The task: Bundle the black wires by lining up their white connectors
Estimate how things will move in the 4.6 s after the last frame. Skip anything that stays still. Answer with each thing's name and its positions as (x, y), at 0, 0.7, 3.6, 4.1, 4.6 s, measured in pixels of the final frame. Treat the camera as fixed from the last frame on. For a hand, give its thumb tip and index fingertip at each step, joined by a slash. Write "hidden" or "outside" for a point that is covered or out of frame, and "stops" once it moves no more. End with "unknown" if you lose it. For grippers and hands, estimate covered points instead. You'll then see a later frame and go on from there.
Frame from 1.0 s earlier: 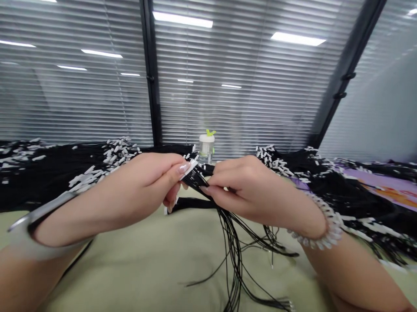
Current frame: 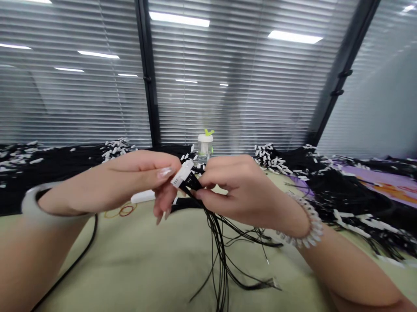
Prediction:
black wire bundle with white connectors: (212, 218) (207, 218) (206, 167) (246, 145) (231, 194)
left hand: (182, 171)/(177, 188) (193, 191)/(207, 181) (178, 146)/(176, 155) (213, 131)/(215, 138) (203, 209)/(197, 214)
right hand: (202, 192)/(212, 199) (199, 191)/(208, 189) (353, 102)/(287, 115) outside (335, 69)/(306, 85)

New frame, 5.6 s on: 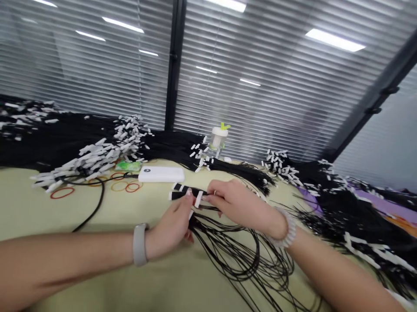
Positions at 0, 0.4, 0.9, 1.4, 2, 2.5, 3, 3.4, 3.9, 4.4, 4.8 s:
black wire bundle with white connectors: (228, 243) (227, 245) (225, 239) (228, 250) (228, 255) (227, 256) (228, 257) (223, 247) (225, 241) (236, 266) (237, 277)
left hand: (198, 195)/(202, 213) (203, 198)/(203, 213) (197, 193)/(201, 205) (193, 195)/(198, 209) (194, 199)/(199, 214) (195, 199)/(199, 215) (196, 198)/(199, 214) (198, 193)/(200, 211) (201, 195)/(200, 212) (205, 209)/(208, 227) (211, 218)/(210, 240)
right hand: (207, 198)/(210, 204) (212, 203)/(208, 200) (231, 233)/(258, 221) unknown

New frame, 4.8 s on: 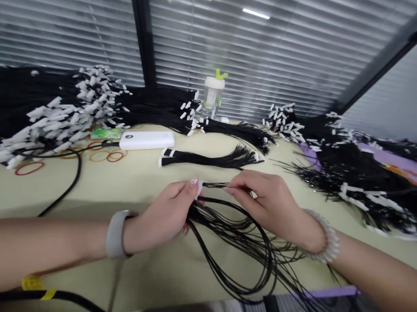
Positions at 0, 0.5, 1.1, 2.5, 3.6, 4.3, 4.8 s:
black wire bundle with white connectors: (231, 236) (233, 237) (232, 238) (233, 244) (234, 239) (239, 240) (239, 243)
left hand: (202, 181)/(203, 202) (207, 187)/(204, 213) (209, 188)/(204, 214) (212, 196)/(202, 218) (207, 187)/(205, 207) (204, 184)/(207, 200) (208, 187)/(208, 204)
right hand: (233, 190)/(230, 191) (231, 200)/(230, 198) (231, 203)/(230, 200) (227, 207)/(224, 205) (226, 203)/(238, 192) (221, 218)/(237, 226) (214, 218)/(217, 223)

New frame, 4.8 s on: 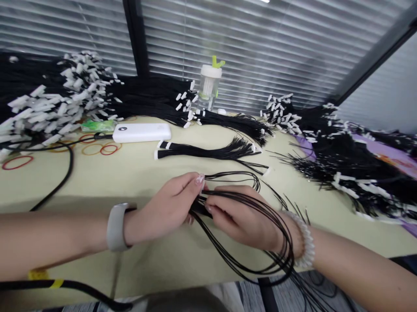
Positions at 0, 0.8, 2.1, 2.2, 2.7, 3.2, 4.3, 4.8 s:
black wire bundle with white connectors: (236, 231) (233, 220) (232, 224) (232, 225) (233, 227) (234, 231) (231, 206) (236, 222)
left hand: (205, 178)/(205, 195) (200, 175)/(202, 192) (208, 182)/(204, 202) (208, 182)/(203, 203) (211, 184)/(203, 205) (213, 188)/(205, 208) (196, 165)/(199, 183) (200, 174)/(199, 189)
right hand: (211, 208)/(214, 213) (317, 118)/(312, 97) (227, 188)/(224, 184) (227, 188)/(226, 187) (227, 190)/(226, 191) (228, 192)/(226, 193) unknown

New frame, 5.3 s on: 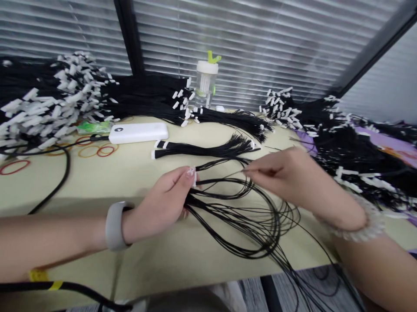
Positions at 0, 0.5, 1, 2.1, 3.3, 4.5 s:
left hand: (195, 172)/(197, 187) (197, 173)/(197, 192) (199, 175)/(200, 195) (202, 173)/(200, 198) (202, 176)/(196, 199) (203, 178)/(200, 200)
right hand: (250, 174)/(251, 180) (290, 130)/(281, 120) (227, 181)/(227, 181) (219, 193)/(230, 196) (224, 187)/(217, 188) (218, 185)/(218, 186)

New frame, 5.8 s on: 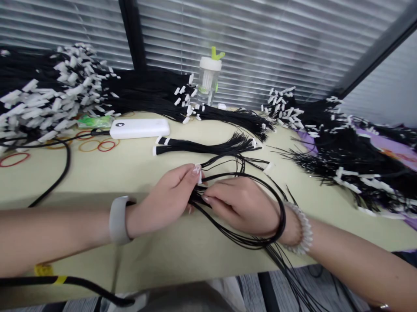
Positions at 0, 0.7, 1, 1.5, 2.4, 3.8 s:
black wire bundle with white connectors: (231, 217) (233, 199) (233, 209) (225, 176) (232, 198) (228, 192)
left hand: (202, 168)/(202, 186) (200, 167)/(197, 185) (199, 167)/(200, 183) (184, 150)/(186, 156) (201, 163)/(204, 175) (191, 152)/(194, 167)
right hand: (209, 201)/(212, 206) (245, 160)/(245, 166) (236, 171)/(237, 175) (285, 157)/(270, 158) (245, 144)/(247, 152) (403, 94)/(371, 68)

